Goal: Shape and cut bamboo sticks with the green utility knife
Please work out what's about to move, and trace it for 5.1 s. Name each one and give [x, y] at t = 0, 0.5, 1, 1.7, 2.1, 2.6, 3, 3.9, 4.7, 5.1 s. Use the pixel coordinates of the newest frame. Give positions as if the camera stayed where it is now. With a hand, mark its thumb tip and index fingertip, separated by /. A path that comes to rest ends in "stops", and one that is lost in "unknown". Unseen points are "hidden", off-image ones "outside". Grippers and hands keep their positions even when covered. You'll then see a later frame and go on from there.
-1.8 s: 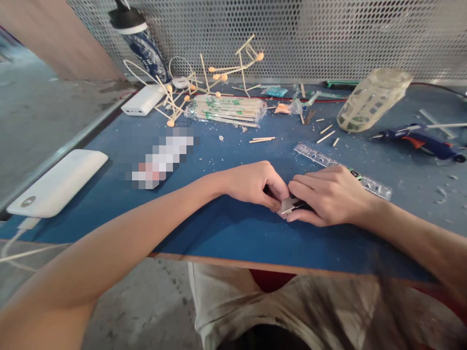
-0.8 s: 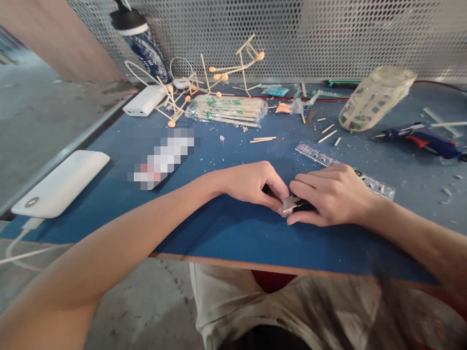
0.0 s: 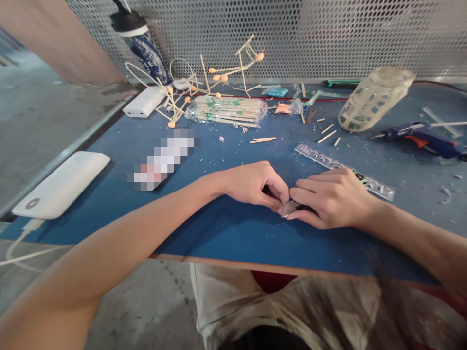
green utility knife: [293, 206] [351, 136] [356, 136] [400, 176] stops
short bamboo stick piece: [282, 212] [289, 205] [270, 144] [229, 99] [242, 116] [252, 121] [253, 139] [255, 139] [257, 138] [255, 130]
pair of short bamboo sticks: [263, 140] [263, 140] [260, 143] [257, 148] [258, 141] [259, 125] [255, 143] [252, 144] [249, 147] [245, 140]
left hand: [279, 210]/[282, 216] [290, 207]/[292, 204] [275, 134]/[272, 134] [244, 106]/[242, 101] [253, 116]/[255, 120] [259, 128]/[259, 125] [262, 135]/[261, 138] [263, 146]/[261, 147] [264, 147]/[262, 145] [261, 143]/[258, 127]
right hand: [287, 214]/[298, 201] [327, 138]/[335, 123] [340, 139]/[342, 133] [263, 151]/[262, 140] [262, 141]/[262, 135] [254, 135]/[255, 129] [258, 142]/[257, 137] [257, 133]/[255, 132] [273, 116]/[274, 116] [317, 125]/[318, 122]

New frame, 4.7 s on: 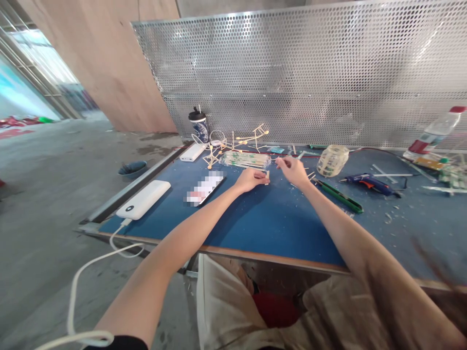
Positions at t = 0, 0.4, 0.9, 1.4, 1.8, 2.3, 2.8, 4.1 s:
clear plastic ruler: [330, 202] [330, 202] [330, 202] [330, 202] [330, 202] [323, 197] [316, 193] [301, 194]
longer bamboo stick: [312, 178] [312, 178] [309, 179] [299, 177] [304, 167] [300, 182] [296, 188] [284, 190]
left hand: [271, 183]/[269, 181] [269, 180]/[267, 170] [271, 181]/[264, 164] [266, 171]/[262, 164] [267, 171]/[266, 168] [284, 190]/[284, 182] [290, 196]/[288, 187] [286, 196]/[280, 194]
right hand: [276, 165]/[276, 164] [305, 170]/[305, 169] [309, 178]/[310, 175] [297, 177]/[297, 171] [301, 172]/[301, 169] [301, 191]/[302, 187] [297, 195]/[296, 190] [284, 192]/[284, 190]

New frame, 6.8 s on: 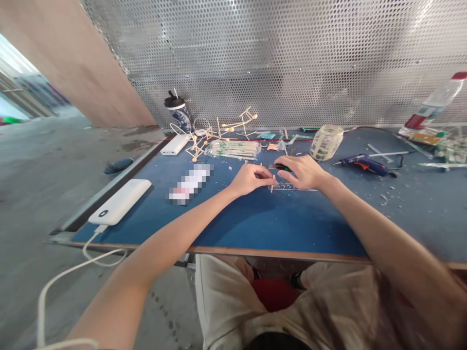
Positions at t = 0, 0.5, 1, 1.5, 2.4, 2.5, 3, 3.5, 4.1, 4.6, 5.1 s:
green utility knife: [283, 168] [280, 172] [280, 172] [283, 173] [280, 172] [280, 170] [280, 173] [280, 173] [295, 174] [292, 169] [289, 168]
clear plastic ruler: [293, 188] [293, 188] [293, 188] [293, 188] [293, 188] [293, 188] [293, 188] [293, 188] [300, 187] [282, 181] [281, 180]
longer bamboo stick: [272, 186] [272, 185] [272, 184] [272, 185] [271, 185] [272, 184] [271, 184] [271, 184] [269, 169] [273, 175] [273, 175]
left hand: [279, 184]/[274, 182] [276, 184]/[272, 183] [276, 184]/[270, 184] [276, 184]/[272, 184] [276, 183]/[270, 184] [277, 183]/[272, 182] [275, 183]/[272, 183] [275, 183]/[272, 183] [270, 170]/[265, 169] [274, 177]/[271, 175] [273, 182]/[272, 177]
right hand: [278, 173]/[275, 167] [274, 179]/[277, 173] [274, 177]/[278, 173] [273, 178]/[279, 174] [273, 177]/[277, 174] [273, 178]/[278, 172] [273, 178]/[278, 175] [273, 178]/[278, 176] [290, 190]/[294, 183] [282, 176]/[283, 172] [281, 175]/[283, 173]

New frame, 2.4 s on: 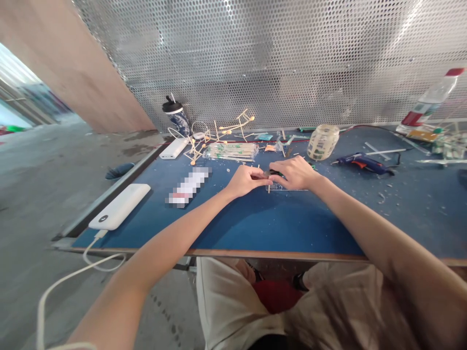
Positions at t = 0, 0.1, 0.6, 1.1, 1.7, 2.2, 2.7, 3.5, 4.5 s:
green utility knife: [277, 173] [277, 171] [277, 174] [277, 174] [293, 174] [289, 170] stops
clear plastic ruler: [290, 190] [290, 190] [290, 190] [290, 190] [296, 187] [280, 182] stops
longer bamboo stick: [269, 186] [270, 185] [269, 185] [269, 185] [267, 170] [271, 176] stops
left hand: [274, 184]/[267, 185] [274, 184]/[270, 183] [272, 184]/[270, 184] [272, 184]/[270, 183] [267, 171]/[262, 171] [272, 178]/[269, 176] [271, 183]/[270, 178] stops
right hand: [270, 178]/[275, 174] [271, 178]/[276, 173] [270, 179]/[276, 176] [270, 179]/[276, 177] [288, 190]/[292, 184] [280, 177]/[281, 173] stops

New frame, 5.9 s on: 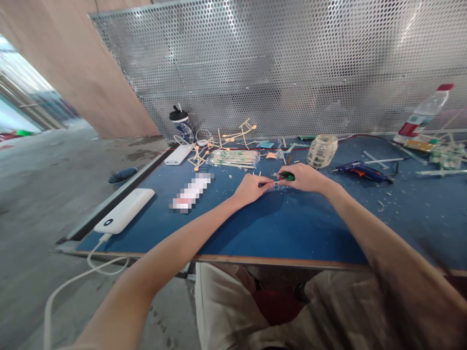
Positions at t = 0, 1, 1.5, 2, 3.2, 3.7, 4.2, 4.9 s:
green utility knife: [288, 177] [302, 152] [293, 166] [287, 176] [310, 216] [298, 213] stops
right hand: [279, 183]/[279, 179] [297, 153]/[294, 147] [282, 172]/[284, 163] [280, 182]/[292, 183] [296, 210]/[294, 209] [287, 208]/[283, 206] [285, 207]/[283, 205] [280, 207]/[282, 206]

